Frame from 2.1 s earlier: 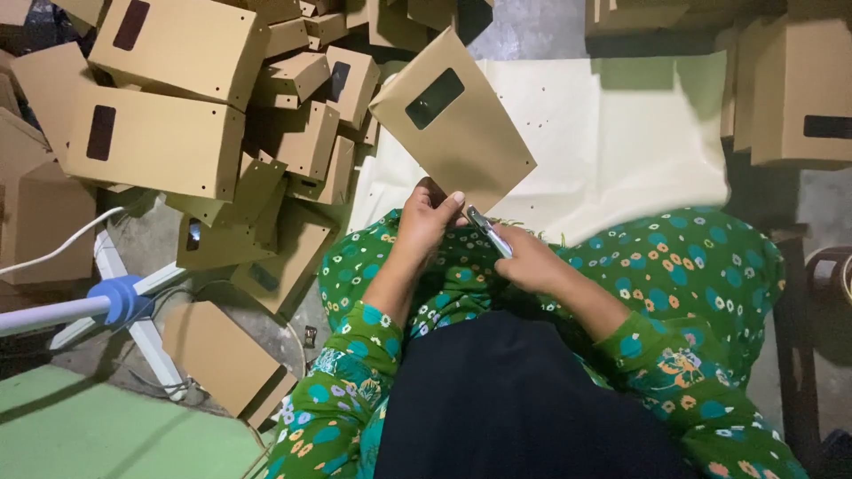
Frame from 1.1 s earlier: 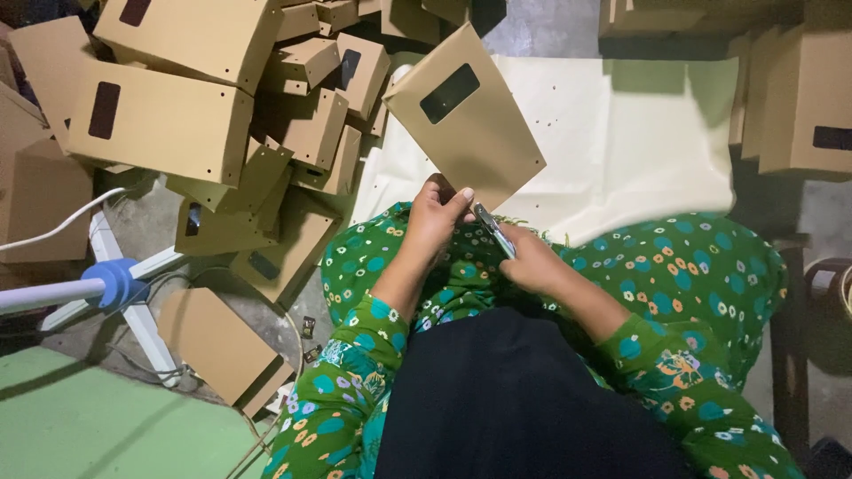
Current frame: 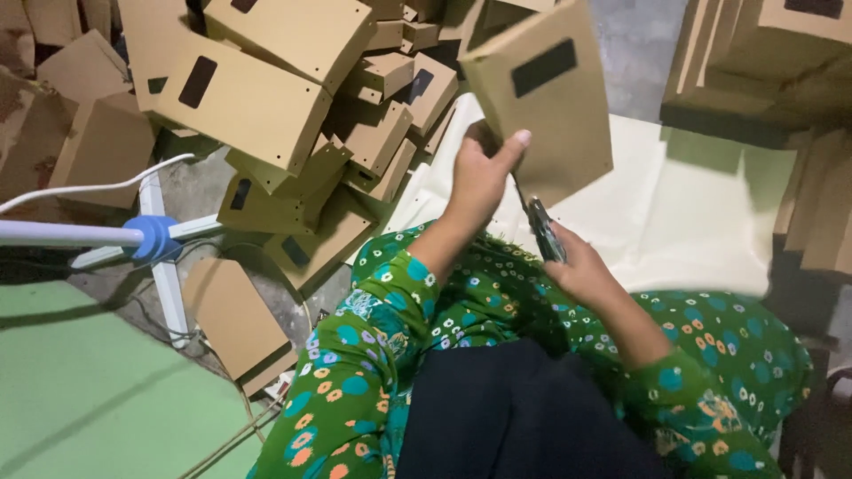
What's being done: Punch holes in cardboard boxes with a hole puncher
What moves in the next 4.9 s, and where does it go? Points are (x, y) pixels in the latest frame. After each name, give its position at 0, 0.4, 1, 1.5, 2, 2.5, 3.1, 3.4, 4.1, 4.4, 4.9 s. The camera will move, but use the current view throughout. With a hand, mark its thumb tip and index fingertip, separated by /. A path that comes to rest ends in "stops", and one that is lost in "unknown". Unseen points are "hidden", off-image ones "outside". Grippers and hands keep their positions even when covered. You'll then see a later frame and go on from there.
metal hole puncher: (545, 230) (536, 226) (588, 233) stops
brown cardboard box with window: (543, 104) (441, 53) (245, 40) (239, 51) stops
brown cardboard box with window: (836, 213) (836, 213) (836, 213) outside outside (615, 262) (604, 309) (598, 329) (606, 380) (597, 373) (606, 367)
left hand: (533, 132)/(504, 120) (439, 74)/(397, 76) (247, 65)/(171, 65) (430, 263)/(422, 232) (573, 292)/(570, 235) (513, 289)/(491, 224) (479, 269)/(478, 255) (491, 264)/(492, 238) (497, 261)/(499, 288) (510, 273)/(494, 290) (515, 271)/(520, 275)
right hand: (545, 263)/(544, 218) (546, 267)/(548, 218) (604, 231)/(624, 200) outside (703, 276)/(781, 276) (600, 268)/(620, 246) (575, 272)/(577, 280) (565, 265)/(564, 244) (584, 281)/(566, 261) (582, 281)/(565, 264) (589, 277)/(574, 259)

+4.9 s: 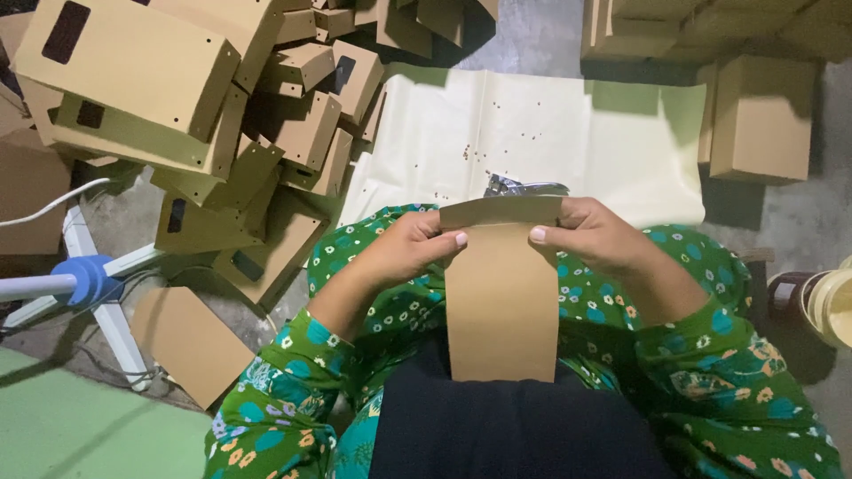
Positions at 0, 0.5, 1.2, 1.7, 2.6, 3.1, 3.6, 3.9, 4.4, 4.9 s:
brown cardboard box with window: (501, 290) (507, 304) (476, 281) (472, 282) (508, 284) (506, 283) (503, 278) (569, 157) (428, 107) (462, 131)
left hand: (462, 242)/(468, 244) (470, 242)/(491, 232) (426, 221)/(427, 215) (414, 231)/(415, 226) (487, 276)/(495, 270) (470, 274)/(482, 258) (476, 258)/(485, 250) (478, 247)/(484, 267) (421, 187)/(418, 181) (469, 203)/(446, 222)
right hand: (533, 234)/(516, 219) (543, 242)/(522, 231) (522, 231)/(526, 168) (523, 319)/(492, 275) (550, 217)/(548, 232) (550, 221)/(547, 230) (534, 258)/(525, 245) (519, 251)/(516, 247) (524, 170)/(539, 142) (466, 210)/(467, 207)

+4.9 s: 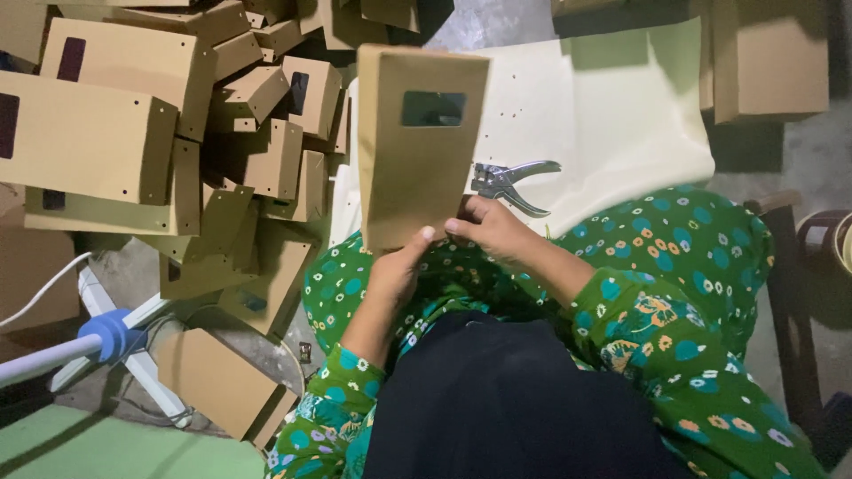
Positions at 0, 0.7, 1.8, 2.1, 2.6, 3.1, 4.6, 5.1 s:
metal hole puncher: (509, 184) (493, 188) (431, 232) (428, 231) (432, 233) (469, 219) (452, 253) (458, 219)
brown cardboard box with window: (417, 146) (351, 149) (298, 159) (293, 159) (301, 163) (357, 156) (384, 132) (305, 132)
left hand: (443, 217)/(428, 234) (402, 207)/(391, 199) (395, 217)/(379, 206) (392, 216)/(376, 205) (399, 216)/(385, 204) (384, 231)/(368, 218) (405, 208)/(402, 206) (362, 204)/(355, 201)
right hand: (442, 223)/(445, 218) (507, 207)/(506, 195) (441, 269)/(437, 230) (443, 269)/(436, 235) (433, 271)/(436, 209) (484, 255)/(473, 214) (464, 290)/(449, 244) (471, 267)/(441, 241)

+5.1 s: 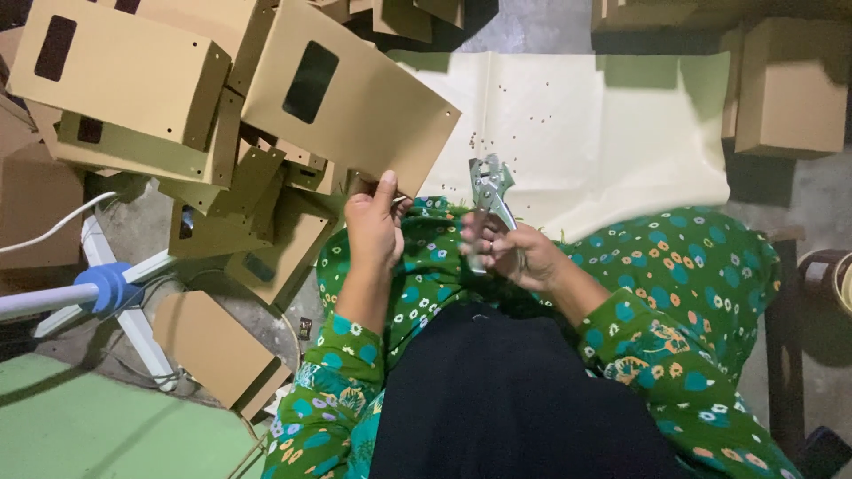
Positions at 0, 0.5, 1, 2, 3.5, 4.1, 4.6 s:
metal hole puncher: (490, 202) (476, 220) (480, 230) (474, 230) (475, 233) (476, 233) (488, 223)
brown cardboard box with window: (349, 100) (378, 106) (418, 104) (440, 108) (454, 130) (453, 120) (474, 102)
left hand: (392, 180)/(385, 176) (411, 179)/(401, 175) (438, 179)/(431, 181) (447, 191)/(444, 190) (453, 194)/(452, 195) (451, 157)/(421, 142) (456, 149)/(426, 130)
right hand: (495, 251)/(468, 224) (484, 268)/(476, 226) (485, 267)/(474, 219) (483, 268)/(478, 225) (490, 271)/(479, 245) (466, 263)/(473, 247) (485, 253)/(491, 214)

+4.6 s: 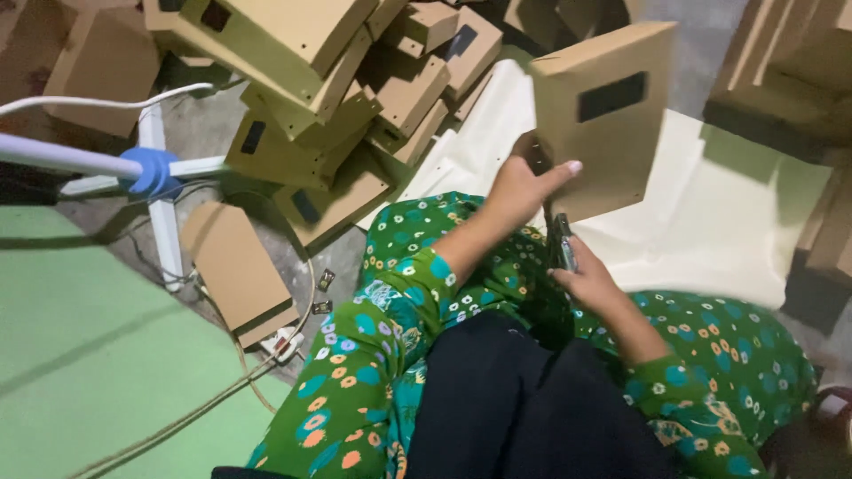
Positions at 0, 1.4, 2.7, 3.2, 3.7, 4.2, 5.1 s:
metal hole puncher: (563, 243) (636, 217) stops
brown cardboard box with window: (603, 122) (282, 193) stops
brown cardboard box with window: (832, 246) outside (713, 263) (642, 269) (657, 330) (638, 327) (639, 345)
left hand: (577, 162)/(543, 132) (293, 216)/(244, 227) (522, 252)/(496, 218) (528, 240)/(517, 216) (555, 287)/(570, 274) (562, 253)/(556, 268) (551, 282)/(586, 261)
right hand: (544, 271)/(559, 236) outside (646, 280)/(665, 258) (628, 265)/(630, 265) (649, 281)/(637, 250) (645, 274)/(632, 256) (642, 304)/(620, 268)

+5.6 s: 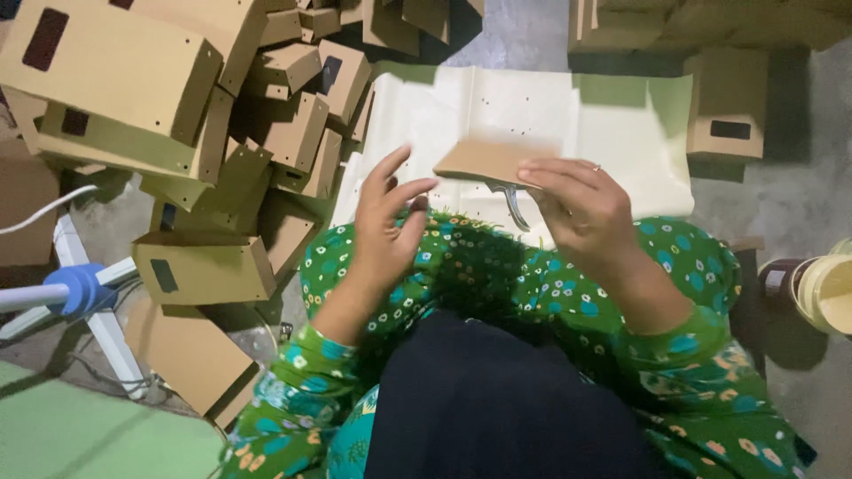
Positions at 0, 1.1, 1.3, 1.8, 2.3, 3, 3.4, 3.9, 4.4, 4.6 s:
metal hole puncher: (513, 200) (501, 178) (466, 194) (453, 211) (450, 207) (449, 210) (460, 206) (474, 201) (476, 219) (469, 230)
brown cardboard box with window: (495, 160) (375, 119) (349, 107) (346, 105) (342, 109) (333, 104) (353, 124) (366, 142) (377, 116) (403, 118)
left hand: (430, 217)/(448, 193) (412, 187)/(403, 175) (402, 176)/(392, 163) (413, 177)/(393, 156) (412, 182)/(396, 162) (411, 181)/(392, 159) (395, 203)/(395, 190) (399, 207)/(385, 219) (400, 185)/(390, 187) (420, 183)/(407, 170)
right hand: (527, 193)/(516, 185) (500, 210)/(501, 204) (460, 242)/(461, 215) (454, 248)/(454, 214) (448, 244)/(451, 210) (446, 244)/(450, 217) (464, 237)/(461, 201) (487, 232)/(482, 201) (493, 255)/(484, 214) (484, 261)/(474, 216)

